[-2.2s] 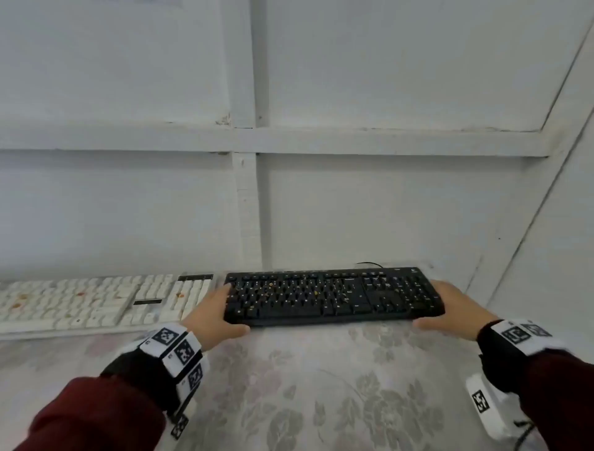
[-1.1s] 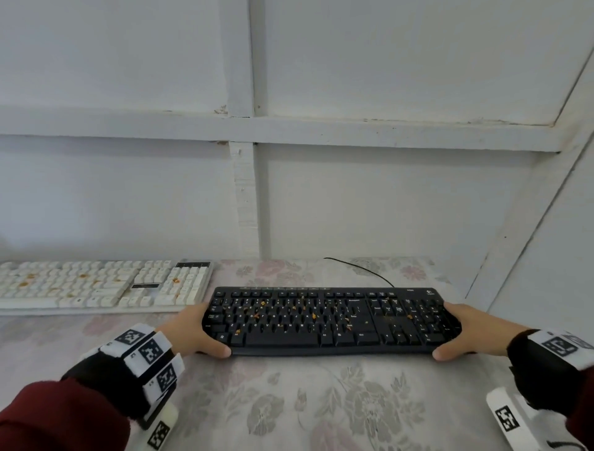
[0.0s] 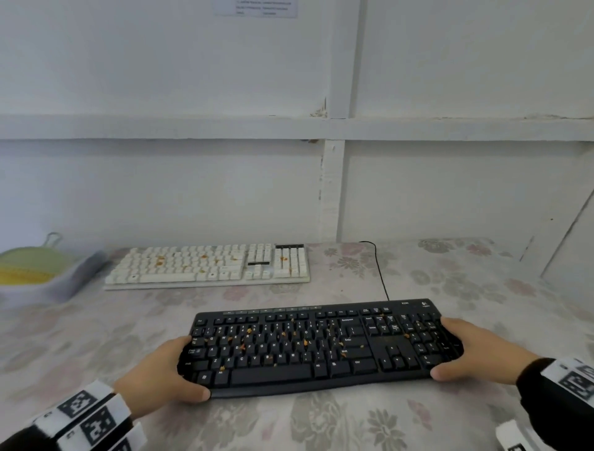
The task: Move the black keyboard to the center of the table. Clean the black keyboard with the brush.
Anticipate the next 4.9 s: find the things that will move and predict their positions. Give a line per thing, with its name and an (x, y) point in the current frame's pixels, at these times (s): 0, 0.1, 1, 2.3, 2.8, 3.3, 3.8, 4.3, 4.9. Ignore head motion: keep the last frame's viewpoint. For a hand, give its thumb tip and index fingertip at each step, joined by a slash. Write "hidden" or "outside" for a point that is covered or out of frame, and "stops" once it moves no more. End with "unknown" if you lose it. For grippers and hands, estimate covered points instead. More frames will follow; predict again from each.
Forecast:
black keyboard: (320, 347) (308, 350) (289, 354) (239, 343) stops
green brush with yellow bristles: (32, 264) (32, 264) (32, 264) (32, 264) (32, 264) (32, 264) (32, 264) outside (109, 270)
translucent plastic tub: (54, 285) (54, 285) (54, 285) (57, 270) (36, 295) outside outside outside (21, 329)
left hand: (206, 408)/(196, 341) (190, 410)/(186, 341) (178, 394)/(176, 338) outside/(15, 269) outside outside outside outside outside
right hand: (434, 383)/(435, 314) (430, 385)/(428, 317) (365, 359)/(386, 305) (29, 284)/(67, 271) (4, 308)/(42, 290) outside outside outside (69, 260)/(66, 251)

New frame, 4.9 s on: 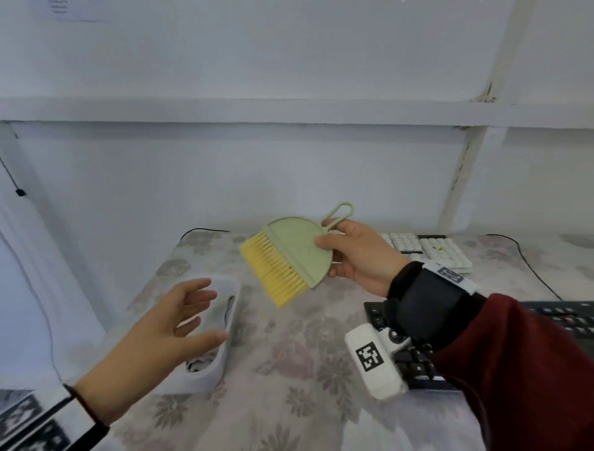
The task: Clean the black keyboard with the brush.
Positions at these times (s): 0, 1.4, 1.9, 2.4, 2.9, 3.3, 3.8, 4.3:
black keyboard: (552, 318) (577, 346) outside (566, 334) (585, 335) outside outside hidden
green brush with yellow bristles: (292, 253) outside outside outside outside outside outside outside
left hand: (225, 343)/(219, 279) (436, 404)/(374, 316) (436, 390)/(406, 294) (405, 382)/(384, 294) (443, 397)/(385, 293) (462, 401)/(389, 293) (458, 402)/(397, 294) unknown
right hand: (315, 240)/(313, 230) outside outside outside outside outside outside outside

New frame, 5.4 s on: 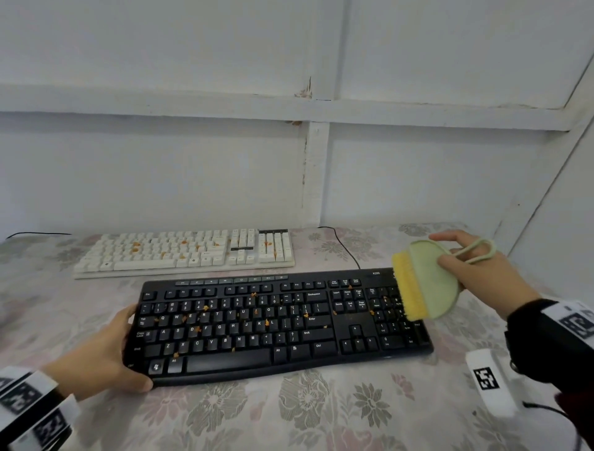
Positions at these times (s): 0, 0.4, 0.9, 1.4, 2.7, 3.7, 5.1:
green brush with yellow bristles: (427, 280) (439, 298) (449, 331) (417, 273) (424, 325) (412, 304) (399, 288)
right hand: (439, 259)/(424, 242) (446, 272)/(430, 259) (451, 302)/(437, 292) (427, 251)/(413, 236) (431, 301)/(416, 292) (424, 279)/(410, 270) (410, 265)/(397, 252)

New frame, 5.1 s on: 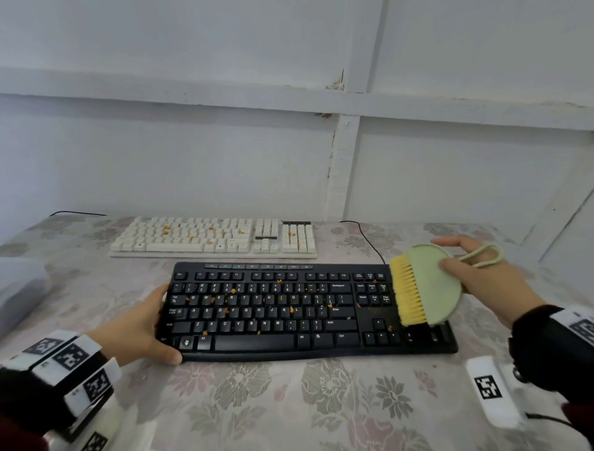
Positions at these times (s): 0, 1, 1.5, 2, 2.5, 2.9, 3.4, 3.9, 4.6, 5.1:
green brush with yellow bristles: (427, 285) (434, 283) (419, 319) (413, 310) (414, 320) (399, 285) (397, 299) (397, 304) (392, 324) (389, 331)
left hand: (180, 373)/(186, 284) (175, 366)/(189, 288) (174, 364)/(185, 282) stops
right hand: (440, 262)/(427, 248) (450, 257)/(439, 246) (433, 298)/(418, 283) (424, 288)/(409, 275) (423, 296)/(406, 279) (413, 266)/(399, 248) (413, 282)/(397, 264) (414, 288)/(397, 271) (403, 296)/(384, 282) (399, 307)/(378, 293)

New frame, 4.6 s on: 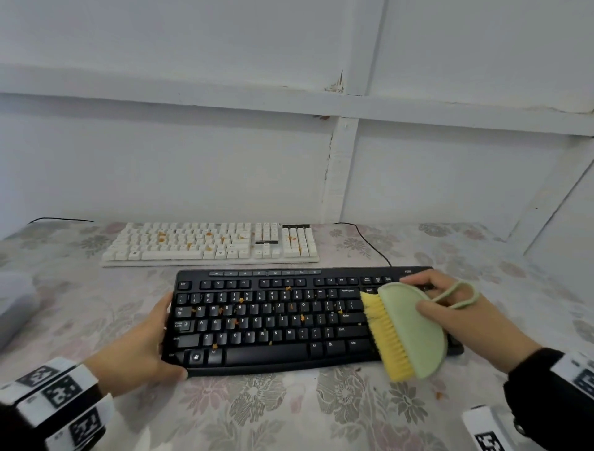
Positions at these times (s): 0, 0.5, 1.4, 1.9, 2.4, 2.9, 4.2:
green brush with yellow bristles: (407, 331) (405, 338) (384, 287) (390, 293) (384, 302) (371, 327) (350, 277)
right hand: (415, 302)/(398, 289) (412, 313)/(394, 301) (398, 268)/(387, 251) (406, 272)/(394, 254) (399, 277)/(386, 260) (379, 298)/(367, 286) (365, 262)/(356, 243)

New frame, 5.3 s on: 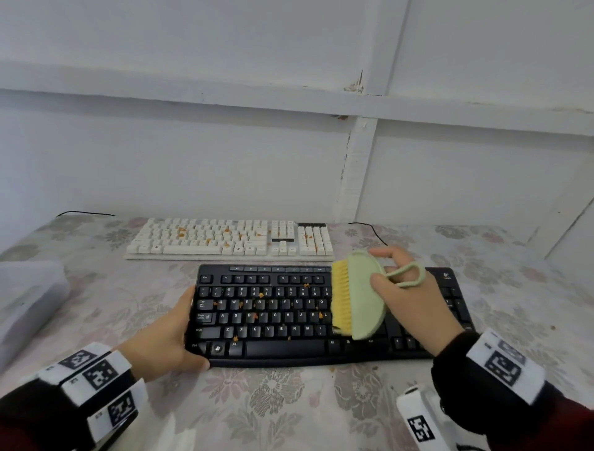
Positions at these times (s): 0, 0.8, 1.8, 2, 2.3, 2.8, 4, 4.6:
green brush with yellow bristles: (359, 295) (347, 331) (337, 313) (343, 332) (329, 303) (330, 296) (308, 314) (304, 332)
right hand: (373, 277)/(362, 261) (359, 307)/(345, 289) (353, 299)/(341, 279) (357, 303)/(340, 285) (343, 288)/(332, 268) (344, 282)/(333, 261) (322, 301)/(308, 278) (317, 313)/(301, 292)

